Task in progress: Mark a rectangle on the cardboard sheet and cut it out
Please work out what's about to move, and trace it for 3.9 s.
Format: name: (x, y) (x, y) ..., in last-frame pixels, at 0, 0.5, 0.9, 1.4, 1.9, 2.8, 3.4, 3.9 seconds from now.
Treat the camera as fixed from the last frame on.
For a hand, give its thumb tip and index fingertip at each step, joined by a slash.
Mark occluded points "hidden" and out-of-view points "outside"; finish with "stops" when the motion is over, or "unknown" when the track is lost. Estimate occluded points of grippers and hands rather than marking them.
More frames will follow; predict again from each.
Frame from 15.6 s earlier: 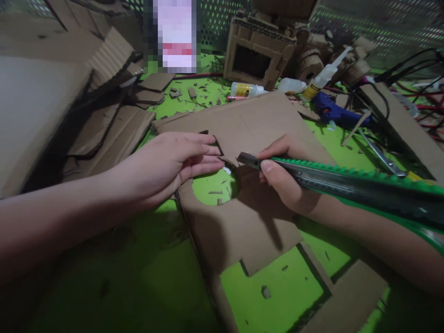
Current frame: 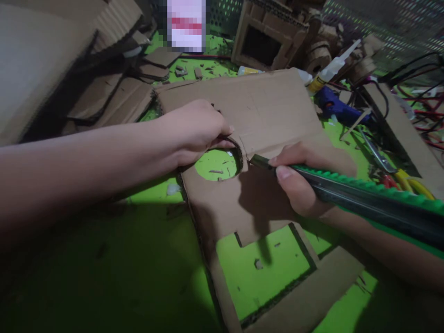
green and black utility knife: hidden hidden hidden (362, 183) (359, 175) (378, 206) (377, 214) (379, 219)
left hand: (232, 133)/(235, 125) (232, 134)/(234, 124) (231, 135)/(234, 119) (232, 134)/(231, 120) (233, 133)/(233, 119) (238, 162)/(223, 157) (238, 208)/(208, 190) (241, 195)/(212, 195)

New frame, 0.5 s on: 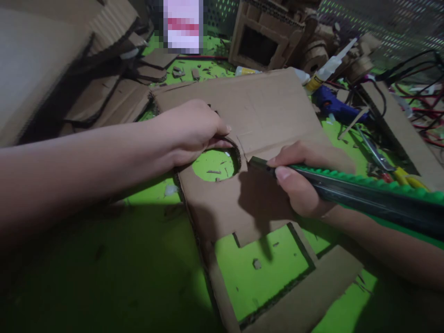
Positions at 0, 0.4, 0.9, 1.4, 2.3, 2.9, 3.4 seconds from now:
green and black utility knife: hidden hidden (358, 181) (355, 173) (374, 204) (373, 212) (375, 216)
left hand: (229, 134)/(231, 123) (228, 135)/(231, 119) (230, 133)/(228, 120) (230, 133)/(229, 119) (236, 162)/(221, 157) (236, 208)/(206, 190) (240, 194)/(210, 195)

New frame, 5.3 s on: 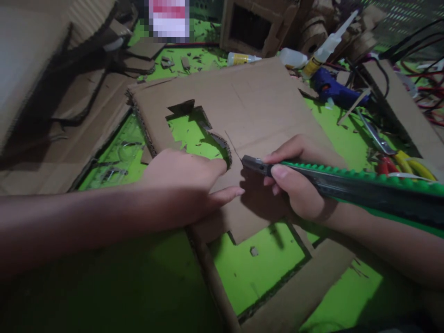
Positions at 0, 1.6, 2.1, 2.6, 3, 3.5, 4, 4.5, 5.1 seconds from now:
green and black utility knife: (347, 185) (348, 189) (351, 200) (354, 211) (351, 204) (368, 186) (357, 202) (345, 198) hidden
cardboard sheet with cut-outs: (250, 173) (250, 173) (251, 174) (251, 176) (251, 177) (250, 175) (251, 175) (251, 175) (290, 178)
left hand: (238, 186)/(210, 183) (237, 188)/(208, 185) (237, 187)/(208, 186) (235, 186)/(206, 185) (235, 186)/(207, 186) (238, 187)/(208, 183) (237, 187)/(209, 182) (236, 186)/(207, 182) (225, 182)/(187, 165)

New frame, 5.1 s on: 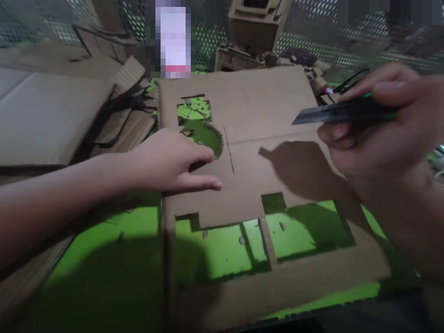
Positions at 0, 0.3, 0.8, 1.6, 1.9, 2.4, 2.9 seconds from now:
green and black utility knife: (385, 109) (416, 123) (408, 143) (351, 147) (324, 158) (305, 164) (306, 171)
cardboard sheet with cut-outs: (257, 171) (250, 176) (245, 191) (253, 201) (251, 197) (246, 191) (246, 191)
left hand: (219, 184)/(190, 171) (212, 177)/(202, 166) (189, 211)/(212, 165) (212, 155)/(236, 156) (213, 160)/(232, 164) (215, 163)/(233, 171) (215, 163)/(233, 171)
right hand: (357, 93)/(362, 100) (351, 130)/(346, 130) (324, 149)/(326, 151) (267, 148)/(272, 155) (264, 156)/(265, 161) (261, 161)/(260, 166) (256, 165)/(257, 173)

